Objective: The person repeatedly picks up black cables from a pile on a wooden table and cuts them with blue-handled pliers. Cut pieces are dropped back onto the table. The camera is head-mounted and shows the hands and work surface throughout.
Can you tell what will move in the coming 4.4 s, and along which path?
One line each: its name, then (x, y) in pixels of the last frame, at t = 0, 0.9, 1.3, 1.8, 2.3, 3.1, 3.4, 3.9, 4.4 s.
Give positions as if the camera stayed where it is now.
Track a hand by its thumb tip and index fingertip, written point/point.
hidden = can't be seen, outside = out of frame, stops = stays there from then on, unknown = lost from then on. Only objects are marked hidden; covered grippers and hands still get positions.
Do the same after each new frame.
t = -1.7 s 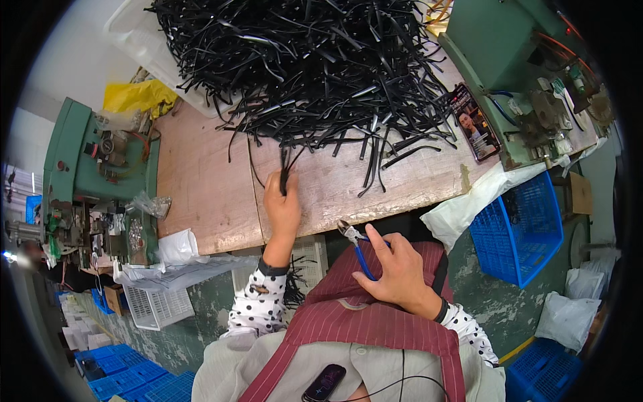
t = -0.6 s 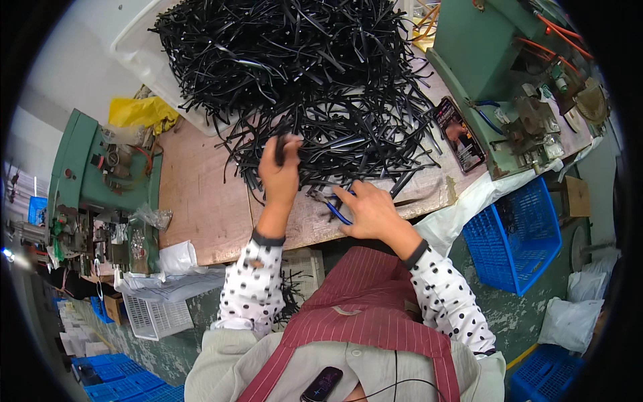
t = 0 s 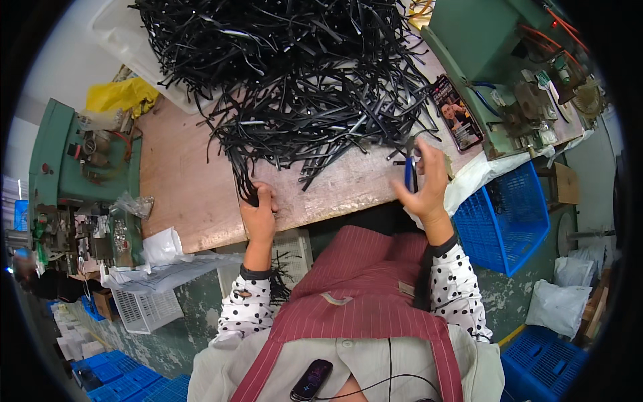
blue-handled cutting pliers: (410, 165) (312, 221) (315, 227) (321, 238) (329, 233) (347, 239) (345, 225) (324, 232) (328, 240)
bunch of black cables: (245, 183) (239, 195) (237, 202) (253, 188) (257, 193) (315, 156) (255, 178) (250, 197) (263, 183)
left hand: (263, 183)/(267, 188) (231, 191)/(257, 199) (236, 196)/(265, 204) (250, 183)/(270, 206) (260, 184)/(280, 198) (304, 165)/(309, 154) (265, 176)/(281, 184) (251, 197)/(280, 204) (259, 183)/(282, 205)
right hand: (394, 178)/(417, 136) (326, 251)/(317, 200) (327, 265)/(322, 211) (339, 268)/(326, 219) (340, 259)/(337, 218) (349, 266)/(356, 219) (346, 261)/(353, 211) (332, 273)/(333, 217) (340, 279)/(332, 225)

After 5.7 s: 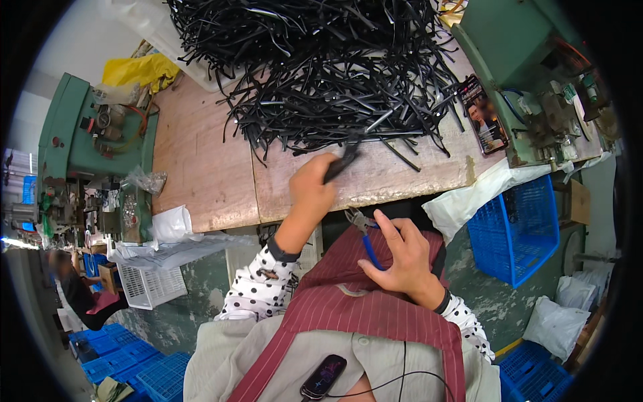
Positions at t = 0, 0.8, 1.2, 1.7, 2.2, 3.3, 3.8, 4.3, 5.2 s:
blue-handled cutting pliers: (365, 228) (345, 222) (346, 225) (349, 233) (353, 224) (346, 220) (343, 223) (345, 226) (346, 233)
bunch of black cables: (340, 163) (271, 176) (283, 165) (295, 167) (328, 122) (272, 167) (266, 177) (271, 180) (285, 167)
left hand: (336, 165)/(332, 157) (276, 179)/(303, 187) (283, 167)/(305, 182) (289, 168)/(309, 191) (327, 127)/(325, 119) (276, 162)/(298, 175) (273, 172)/(297, 181) (282, 172)/(303, 187) (286, 164)/(304, 188)
right hand: (364, 260)/(375, 210) (347, 268)/(355, 209) (348, 272)/(354, 214) (363, 266)/(360, 215) (358, 259)/(366, 209) (350, 261)/(358, 204) (344, 268)/(353, 209) (347, 277)/(351, 214) (358, 268)/(354, 214)

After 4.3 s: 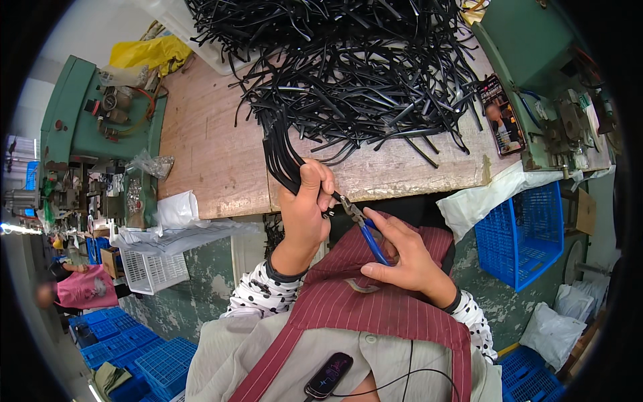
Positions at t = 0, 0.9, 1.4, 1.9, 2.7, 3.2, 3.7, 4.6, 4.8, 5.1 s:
blue-handled cutting pliers: (361, 220) (361, 227) (373, 213) (377, 211) (353, 218) (358, 226) (356, 222) (370, 216) (367, 216) (363, 214)
bunch of black cables: (287, 169) (302, 155) (327, 108) (280, 118) (277, 178) (297, 158) (284, 167) (335, 74) (265, 132) (268, 159)
left hand: (300, 161)/(321, 177) (303, 153)/(321, 178) (328, 117)/(326, 111) (279, 136)/(277, 130) (290, 176)/(313, 182) (297, 157)/(317, 178) (290, 163)/(313, 180) (327, 91)/(319, 81) (289, 131)/(283, 129) (266, 155)/(289, 166)
right hand: (360, 273)/(367, 208) (370, 263)/(372, 208) (369, 252)/(387, 199) (373, 250)/(392, 197) (353, 267)/(365, 203) (365, 270)/(367, 209) (363, 260)/(369, 207) (369, 254)/(383, 203) (367, 253)/(381, 202) (363, 256)/(374, 201)

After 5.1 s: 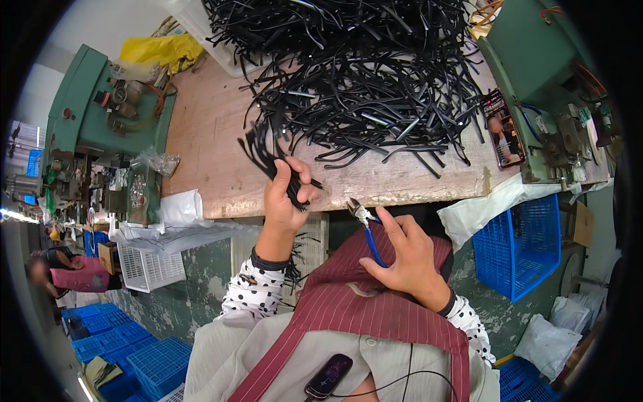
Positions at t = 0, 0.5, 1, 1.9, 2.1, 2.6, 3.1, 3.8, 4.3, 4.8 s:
blue-handled cutting pliers: (367, 221) (357, 225) (360, 236) (368, 224) (369, 226) (363, 229) (356, 227) (357, 237) stops
bunch of black cables: (276, 164) (281, 177) (297, 163) (307, 117) (316, 111) (269, 162) (284, 177) (293, 176) (302, 178) (278, 259)
left hand: (275, 160)/(297, 172) (284, 179)/(313, 189) (293, 160)/(314, 186) (316, 133)/(309, 130) (327, 126)/(320, 131) (299, 166)/(290, 150) (295, 175)/(314, 183) (304, 184)/(323, 191) (305, 189)/(324, 201) (265, 263)/(261, 247)
right hand: (365, 262)/(378, 208) (357, 272)/(369, 212) (364, 282)/(365, 221) (369, 261)/(381, 210) (369, 264)/(383, 211) (365, 265)/(375, 214) (357, 271)/(366, 213) (361, 285)/(363, 224) (371, 269)/(367, 223) (363, 272)/(369, 222)

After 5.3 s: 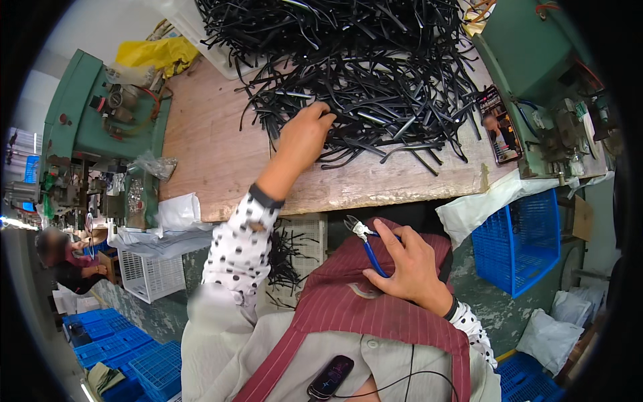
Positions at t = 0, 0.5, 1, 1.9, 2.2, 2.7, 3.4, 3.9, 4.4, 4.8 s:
blue-handled cutting pliers: (366, 236) (372, 228) (363, 222) (363, 233) (362, 232) (361, 227) (373, 220) (362, 223) (363, 230) (363, 234)
bunch of black cables: hidden (312, 164) (311, 170) (318, 171) (322, 172) (306, 176) (305, 161) (290, 169) (313, 163) (317, 165)
left hand: (325, 125)/(334, 118) (313, 155)/(312, 149) (290, 155)/(312, 166) (302, 160)/(324, 178) (307, 157)/(329, 179) (302, 173)/(318, 179) (292, 151)/(313, 157) (287, 171)/(311, 180) (299, 153)/(318, 172) (306, 158)/(321, 179)
right hand: (370, 272)/(377, 220) (372, 265)/(384, 213) (364, 262)/(374, 206) (369, 269)/(374, 213) (374, 263)/(374, 213) (369, 259)/(375, 211) (369, 261)/(384, 204) (358, 272)/(372, 209) (364, 275)/(373, 216) (374, 266)/(374, 217)

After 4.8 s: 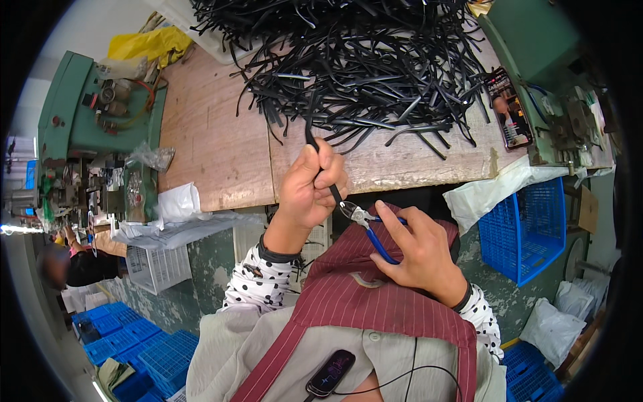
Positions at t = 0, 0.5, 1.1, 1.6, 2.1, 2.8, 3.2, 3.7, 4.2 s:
blue-handled cutting pliers: (367, 221) (379, 206) (384, 205) (367, 210) (361, 210) (363, 221) (375, 208) (378, 204) (368, 209)
bunch of black cables: (315, 149) (360, 117) (303, 135) (285, 150) (278, 171) (302, 155) (323, 143) (291, 124) (285, 151)
left hand: (303, 142)/(321, 165) (362, 123)/(359, 107) (321, 134)/(327, 137) (280, 145)/(311, 152) (282, 163)/(312, 166) (298, 144)/(321, 164) (327, 141)/(324, 135) (297, 118)/(313, 129) (285, 150)/(314, 164)
right hand: (379, 255)/(378, 203) (377, 245)/(392, 192) (381, 245)/(398, 192) (366, 254)/(380, 193) (360, 259)/(373, 195) (372, 258)/(374, 204) (373, 246)/(390, 192) (373, 248)/(391, 190) (366, 256)/(382, 192)

